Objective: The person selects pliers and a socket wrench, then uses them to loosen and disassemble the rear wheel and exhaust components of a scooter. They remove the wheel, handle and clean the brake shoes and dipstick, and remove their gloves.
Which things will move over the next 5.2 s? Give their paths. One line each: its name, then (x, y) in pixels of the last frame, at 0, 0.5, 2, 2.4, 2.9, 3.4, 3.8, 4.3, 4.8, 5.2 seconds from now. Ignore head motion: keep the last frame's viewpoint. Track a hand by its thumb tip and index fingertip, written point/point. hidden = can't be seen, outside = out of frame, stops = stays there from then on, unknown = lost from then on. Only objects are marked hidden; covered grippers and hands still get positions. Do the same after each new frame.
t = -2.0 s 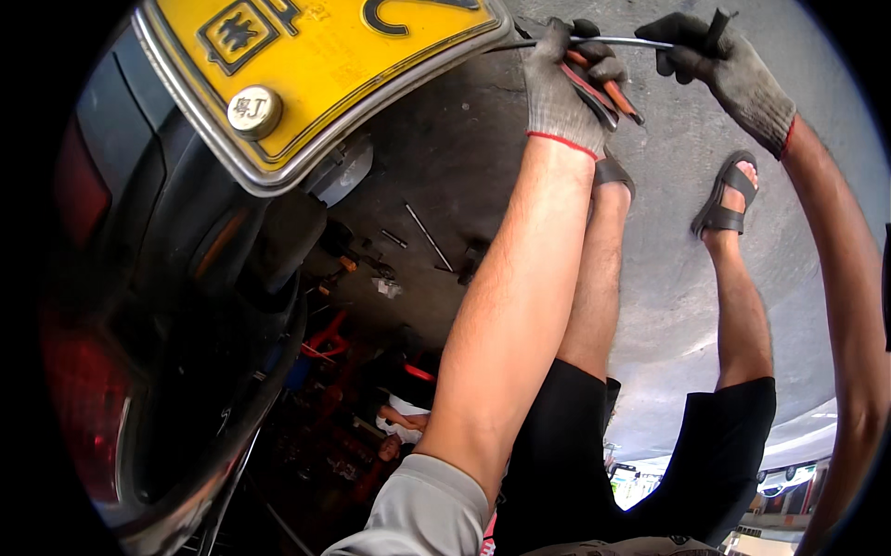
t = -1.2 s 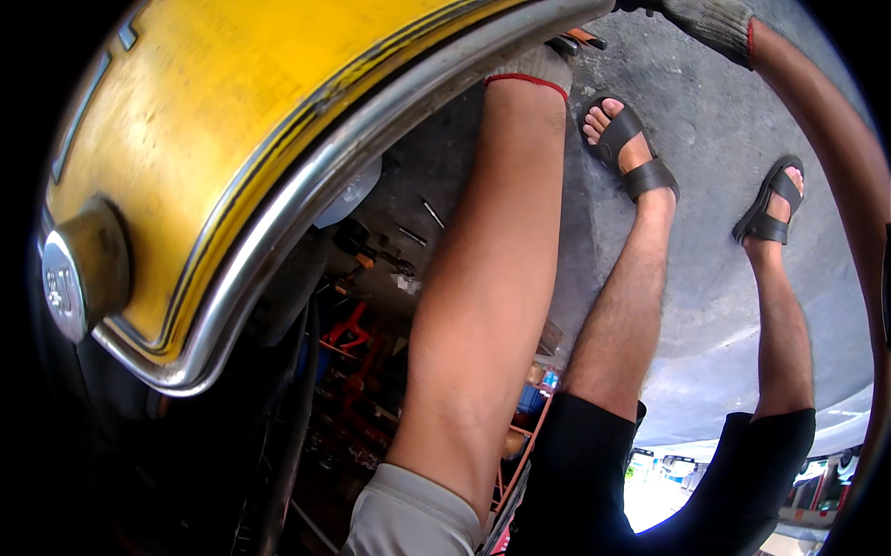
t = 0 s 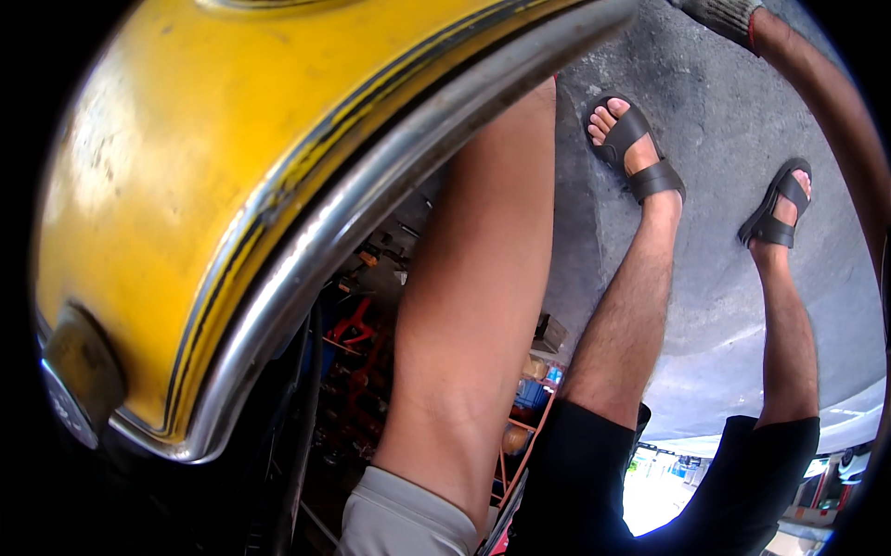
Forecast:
right hand: (651, 106)/(641, 104) (615, 97)/(601, 98) unknown

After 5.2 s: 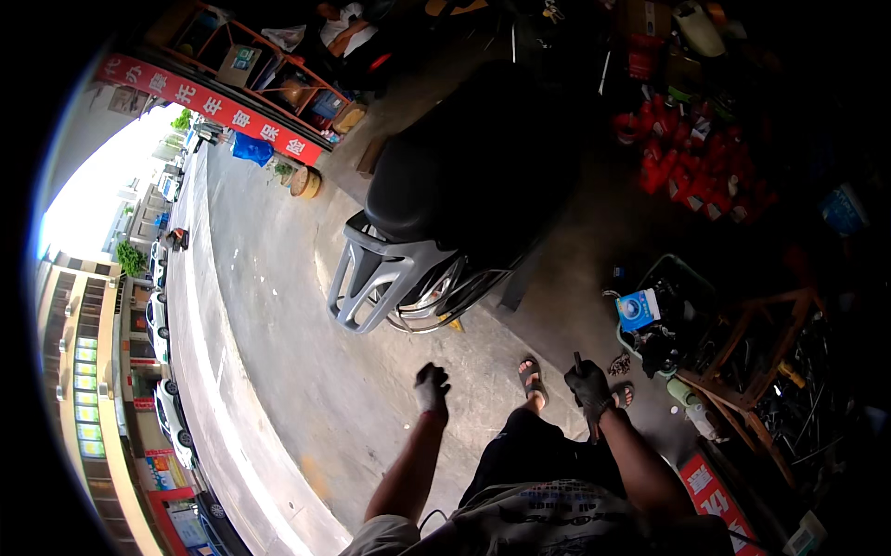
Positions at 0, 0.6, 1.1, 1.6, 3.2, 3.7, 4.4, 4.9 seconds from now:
red-handled pliers: (581, 373) (417, 259) (530, 338) (580, 329) (550, 252) (560, 246) (577, 296) (577, 296)
left hand: (427, 371)/(431, 366) (340, 304)/(346, 311) (334, 303)/(337, 306) (345, 278)/(350, 281) (529, 314)/(533, 307) (528, 316)/(532, 310) (543, 324)/(548, 317) (573, 301)/(574, 296)
right hand: (562, 372)/(566, 369) (397, 257)/(405, 237) (508, 313)/(510, 315) (581, 305)/(580, 300) (548, 257)/(544, 254) (551, 253)/(552, 248) (577, 267)/(573, 262) (541, 236)/(541, 232)

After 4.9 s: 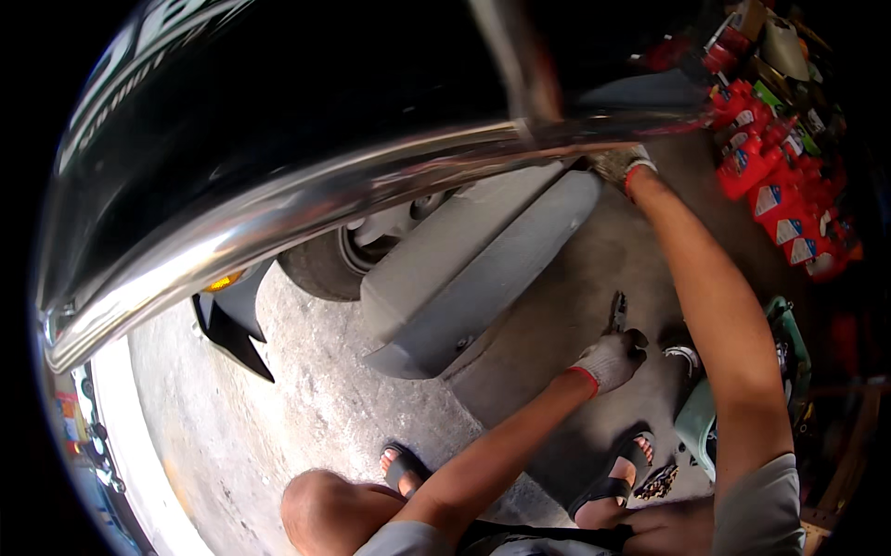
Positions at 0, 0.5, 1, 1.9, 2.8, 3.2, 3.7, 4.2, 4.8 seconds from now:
scooter rear wheel: (362, 239) (362, 239) (346, 268) (357, 241) (371, 234) (381, 218) stops
left hand: (641, 353)/(641, 338) (601, 339)/(600, 335) (383, 313)/(347, 309) (347, 302)/(302, 277) (288, 286)/(276, 273) (339, 317)/(351, 304) (281, 298)/(291, 280) (314, 299)/(327, 285) (300, 299)/(307, 288)
right hand: (591, 149)/(588, 144) (570, 151)/(562, 136) (582, 163)/(573, 151) (576, 160)/(557, 142) (578, 166)/(579, 161) (575, 153)/(572, 145) (561, 154)/(562, 146) (559, 152)/(560, 143) (565, 152)/(569, 141)

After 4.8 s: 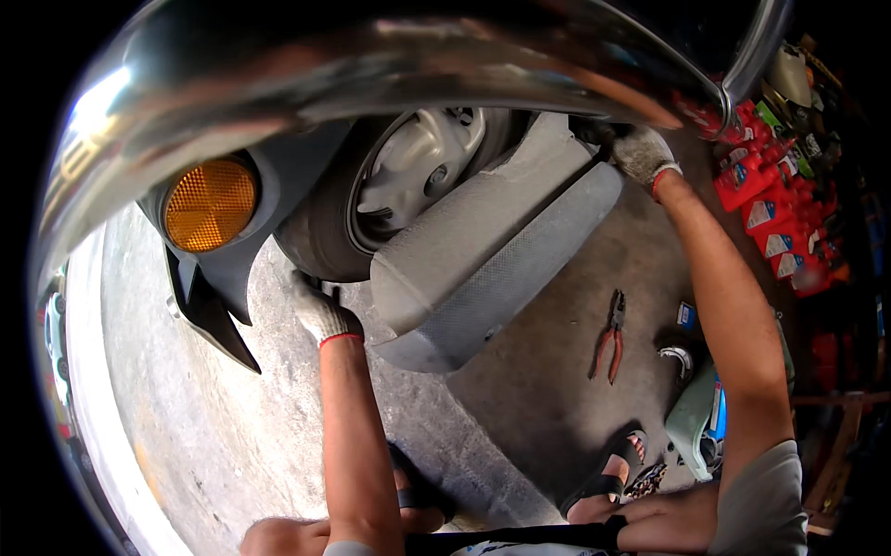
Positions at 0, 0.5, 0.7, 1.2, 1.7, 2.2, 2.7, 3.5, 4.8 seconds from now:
scooter rear wheel: (404, 178) (411, 170) (397, 173) (390, 171) (415, 130) stops
oil dipstick: hidden hidden hidden hidden hidden (711, 214) (707, 282) (704, 268) (692, 279)
left hand: (293, 266)/(300, 255) (262, 258)/(259, 232) (301, 265)/(312, 252) (320, 273)/(337, 255) (466, 288)/(479, 275) (682, 301)/(685, 295) (709, 311)/(705, 305) (702, 280)/(702, 283) (695, 294)/(689, 294)
right hand: (604, 133)/(605, 123) (621, 132)/(621, 124) (602, 136)/(597, 125) (609, 129)/(607, 119) (606, 133)/(608, 127) (734, 233)/(727, 242) (722, 309)/(711, 311) (790, 325)/(787, 315) (798, 413)/(803, 401)

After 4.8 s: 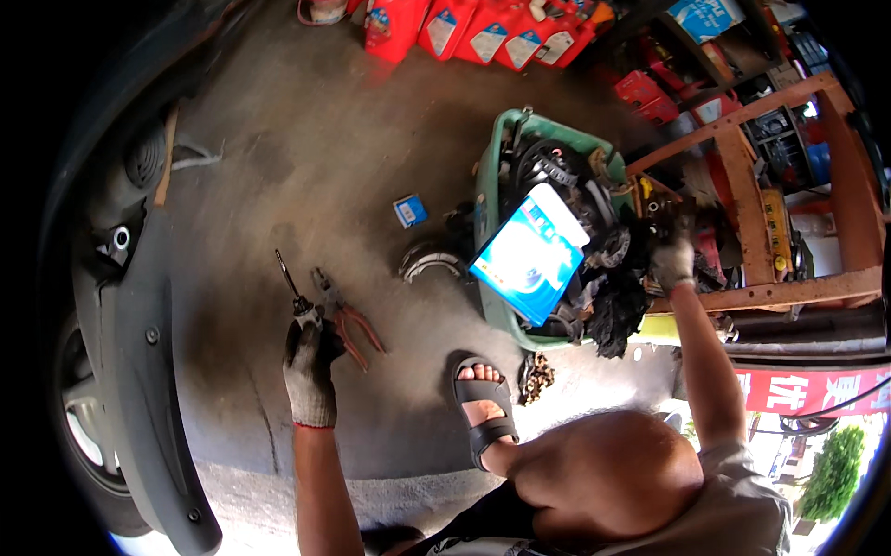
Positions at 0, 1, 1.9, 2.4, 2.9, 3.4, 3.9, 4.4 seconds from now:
oil dipstick: (299, 303) (294, 375) (298, 388) (320, 407) (298, 395) (274, 394) (295, 400) (281, 420)
small dirty rag: hidden (335, 357) (301, 390) (328, 405) (342, 372) (306, 373) (312, 403) (123, 305)
left hand: (311, 324)/(320, 311) (291, 399)/(288, 383) (305, 408)/(302, 388) (318, 417)/(306, 391) (289, 415)/(287, 400) (264, 408)/(267, 393) (295, 418)/(295, 403) (271, 437)/(282, 424)
right hand: (646, 238)/(643, 217) (353, 358)/(329, 335) (333, 386)/(305, 370) (322, 422)/(342, 415) (348, 380)/(347, 368) (315, 374)/(306, 353) (321, 399)/(302, 382) (113, 303)/(122, 284)

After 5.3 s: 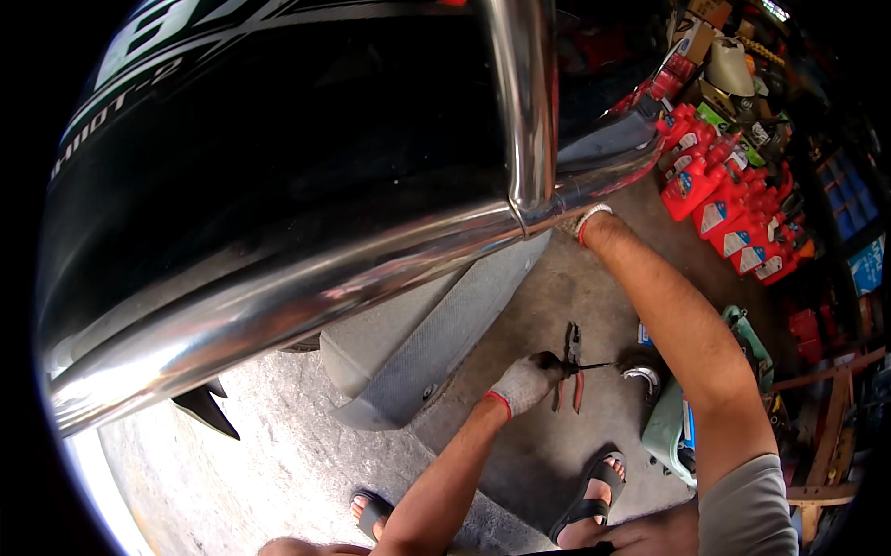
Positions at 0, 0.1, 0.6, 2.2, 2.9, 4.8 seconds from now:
oil dipstick: (576, 367) (577, 367) (578, 364) (577, 357) (572, 357) (607, 244)
left hand: (563, 369)/(560, 372) (565, 369)/(562, 375) (562, 366)/(562, 366) (560, 361)/(564, 362) (553, 361)/(555, 360) (592, 356)/(597, 342)
right hand: (537, 186)/(531, 171) (541, 182)/(535, 167) (544, 192)/(536, 182) (598, 179)/(607, 167) (533, 176)/(529, 162) (628, 267)/(621, 274)

